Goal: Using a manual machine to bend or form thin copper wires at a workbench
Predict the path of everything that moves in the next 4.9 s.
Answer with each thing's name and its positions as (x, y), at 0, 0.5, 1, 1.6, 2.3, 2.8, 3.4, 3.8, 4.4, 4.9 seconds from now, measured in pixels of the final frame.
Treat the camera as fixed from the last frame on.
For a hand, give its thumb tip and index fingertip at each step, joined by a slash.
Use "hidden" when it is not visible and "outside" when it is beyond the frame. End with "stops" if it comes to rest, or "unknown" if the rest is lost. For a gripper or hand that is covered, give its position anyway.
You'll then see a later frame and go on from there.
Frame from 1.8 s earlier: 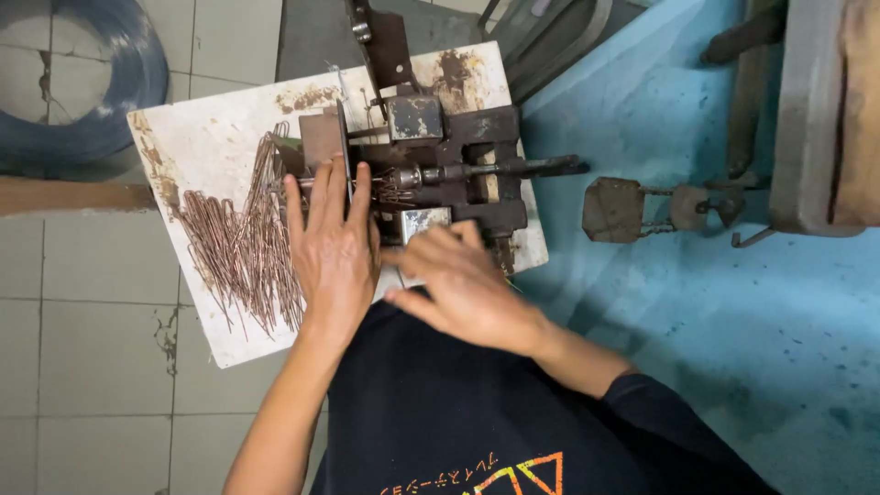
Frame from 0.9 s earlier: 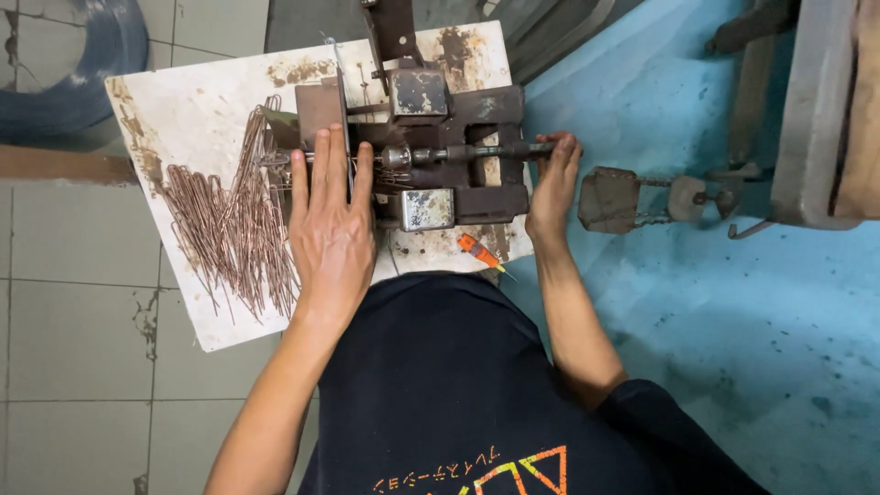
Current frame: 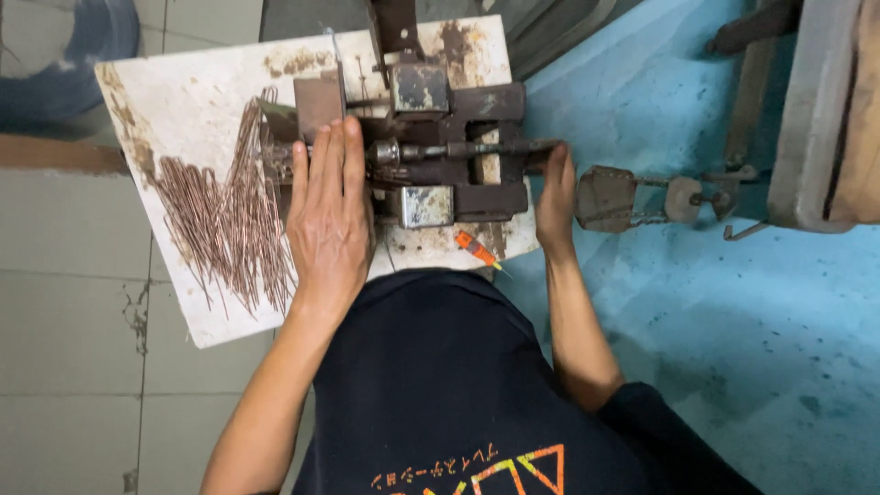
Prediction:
black metal crank handle: (542, 147) (564, 162) (580, 145) (581, 148) (598, 126) (593, 105) (584, 88) (537, 84) (526, 190) (589, 107)
hinged metal clamp lever: (393, 22) (393, 22) (393, 22) (393, 22) outside (470, 49) (433, 192) stops
left hand: (325, 193)/(351, 123) (325, 198)/(351, 131) (324, 197)/(359, 124) (485, 116)/(496, 26) outside (576, 36)/(530, 58) (502, 311)/(472, 307) (499, 313)/(467, 304) (493, 297)/(462, 308) (494, 301)/(461, 313)
right hand: (559, 148)/(560, 135) (551, 181)/(586, 129) (569, 141)/(564, 129) (582, 140)/(568, 128) (632, 148)/(691, 121) (654, 72)/(675, 70) (649, 32)/(658, 32) (558, 17)/(554, 15) (518, 241)/(513, 212) (660, 52)/(671, 54)

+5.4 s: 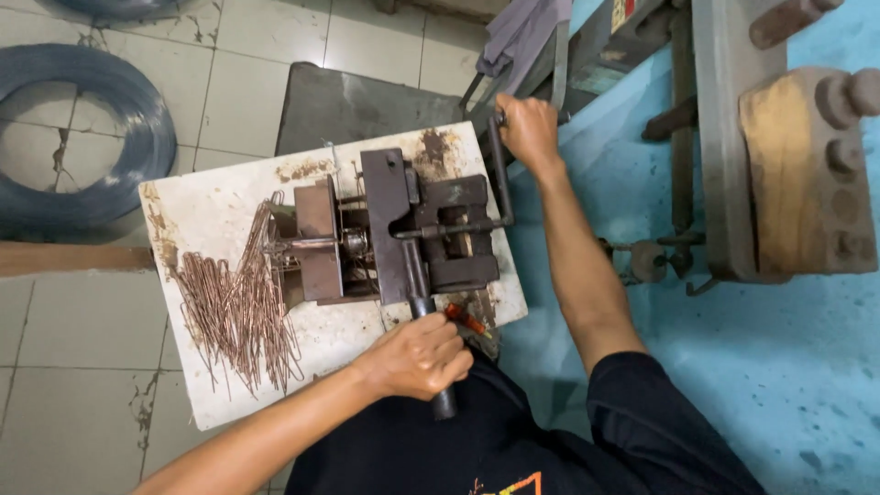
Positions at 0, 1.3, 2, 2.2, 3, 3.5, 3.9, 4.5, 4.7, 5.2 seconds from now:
black metal crank handle: (500, 172) (527, 167) (533, 279) (543, 206) (526, 279) (507, 159) (510, 242) (540, 204) (517, 163) (500, 227)
right hand: (511, 126)/(508, 118) (558, 119)/(559, 105) (560, 338)/(558, 335) (590, 196)/(602, 198) (553, 347)/(554, 338) (526, 102)/(512, 95) (506, 281)/(509, 286) (586, 182)/(600, 186) (549, 107)/(536, 108) (494, 254)/(501, 249)

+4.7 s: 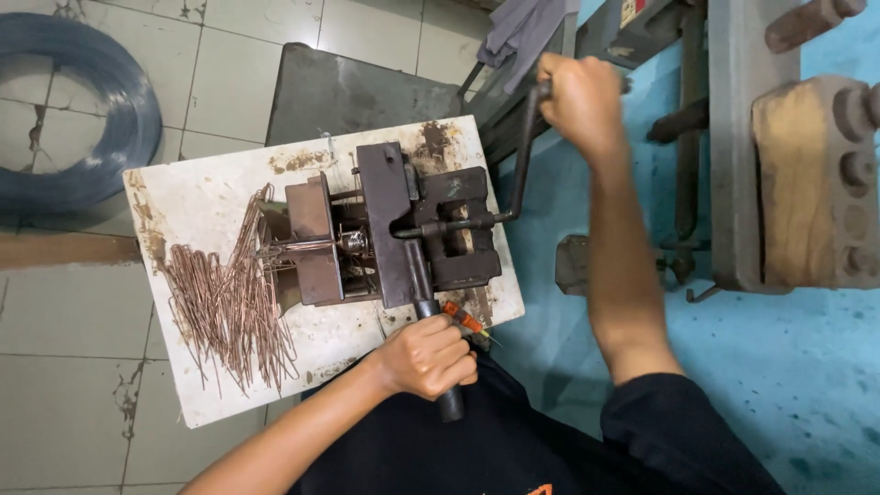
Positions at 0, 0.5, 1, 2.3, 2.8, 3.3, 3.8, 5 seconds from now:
black metal crank handle: (524, 154) (499, 219) (509, 225) (502, 219) (528, 212) (518, 221) stops
hinged metal clamp lever: (415, 264) (414, 255) (419, 256) hidden (351, 108) stops
bent copper wire: (314, 245) (314, 245) (314, 245) hidden hidden (333, 244) (318, 246) hidden
left hand: (479, 352)/(452, 370) (478, 354)/(454, 361) (483, 358)/(461, 360) (396, 19)/outside (348, 219)/(361, 205) (321, 266)/(317, 249) (317, 273)/(329, 244) (239, 237)/(236, 237)
right hand: (557, 96)/(544, 97) (492, 245)/(499, 240) (490, 279)/(499, 263) (520, 201)/(500, 216) (554, 203)/(549, 202) (368, 258)/(366, 244) (368, 238)/(358, 232) (327, 298)/(332, 280)

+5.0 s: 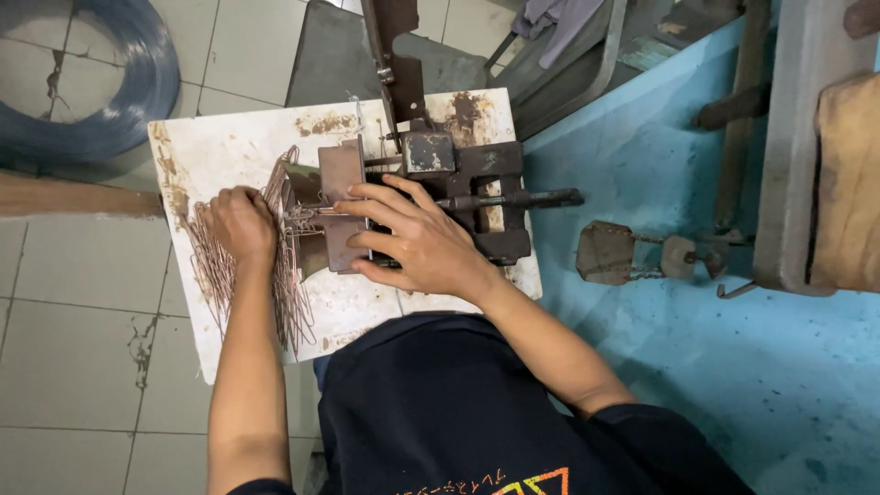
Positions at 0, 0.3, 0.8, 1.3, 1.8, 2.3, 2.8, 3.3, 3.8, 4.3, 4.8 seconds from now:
bent copper wire: hidden (244, 206) (273, 209) (355, 205) (355, 210) (334, 211) (341, 210) (357, 209) (358, 211) (365, 208) (366, 211)
left hand: (254, 199)/(252, 198) (248, 191)/(245, 187) (238, 220)/(214, 234) (328, 207)/(326, 204) (325, 212)/(330, 210) (262, 233)/(285, 212) (299, 232)/(317, 216) (371, 260)/(370, 211) (376, 245)/(372, 216) (371, 239)/(376, 208) (358, 231)/(378, 207)
right hand: (349, 264)/(354, 246) (348, 265)/(349, 244) (333, 251)/(321, 196) (396, 203)/(385, 195) (397, 209)/(389, 212) (392, 209)/(390, 219) (387, 209)/(389, 221) (421, 225)/(411, 210) (406, 275)/(411, 259) (370, 357)/(369, 302) (576, 197)/(597, 176)

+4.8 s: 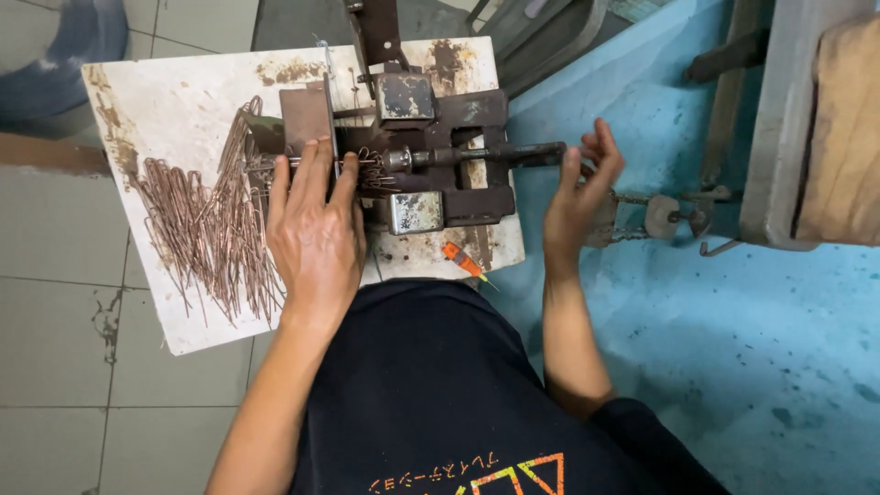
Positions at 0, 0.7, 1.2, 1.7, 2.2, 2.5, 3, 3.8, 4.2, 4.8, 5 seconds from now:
black metal crank handle: (536, 153) (525, 147) (521, 149) (525, 149) (523, 151) (517, 146) (519, 150) (544, 190) (548, 152) (582, 169) (584, 163)
bent copper wire: (338, 162) (333, 156) (336, 158) (338, 158) (337, 157) (336, 157) (338, 156) hidden hidden (277, 166) (302, 165)
left hand: (330, 184)/(352, 158) (321, 187)/(352, 159) (318, 194)/(351, 154) (316, 206)/(346, 167) (318, 209)/(350, 163) (323, 203)/(347, 158) (332, 196)/(343, 152) (326, 196)/(315, 128) (333, 192)/(327, 125) (375, 184)/(357, 114) (431, 141)/(426, 54)
right hand: (566, 148)/(588, 126) (553, 142)/(528, 137) (554, 142)/(525, 138) (552, 144)/(529, 149) (551, 141)/(540, 139) (556, 144)/(527, 144) (557, 140)/(530, 149) (537, 228)/(548, 215) (590, 170)/(603, 176) (632, 180)/(673, 183) (643, 152)/(678, 176)

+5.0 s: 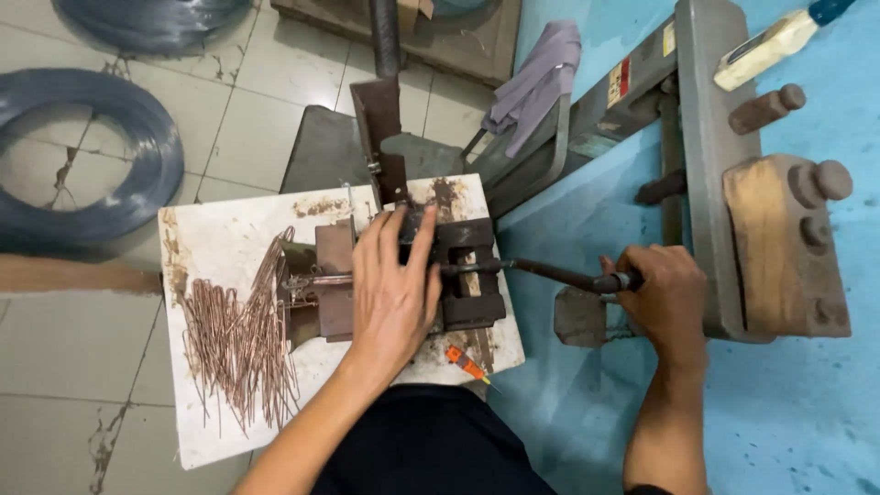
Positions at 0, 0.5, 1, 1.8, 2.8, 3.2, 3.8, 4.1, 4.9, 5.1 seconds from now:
black metal crank handle: (555, 274) (559, 271) (546, 250) (490, 228) (504, 218) (489, 276) (548, 261) (502, 212) (559, 269) (528, 210)
hinged metal clamp lever: (380, 94) (380, 94) (454, 256) (422, 304) (425, 309) (419, 310) (421, 307) stops
left hand: (432, 261)/(427, 208) (437, 34)/outside (512, 228)/(488, 263) (480, 380)/(465, 389) (487, 401)/(459, 404) (460, 389)/(447, 397) (462, 382)/(453, 387) (463, 377)/(451, 384) (450, 382)/(455, 391) (450, 381)/(456, 389)
right hand: (603, 263)/(633, 282) (611, 259)/(621, 275) (601, 214)/(615, 232) (491, 203)/(495, 200) (523, 173)/(524, 166) (491, 298)/(495, 299) (609, 257)/(609, 248) (511, 166)/(514, 161) (605, 264)/(609, 262) (557, 157)/(561, 164)

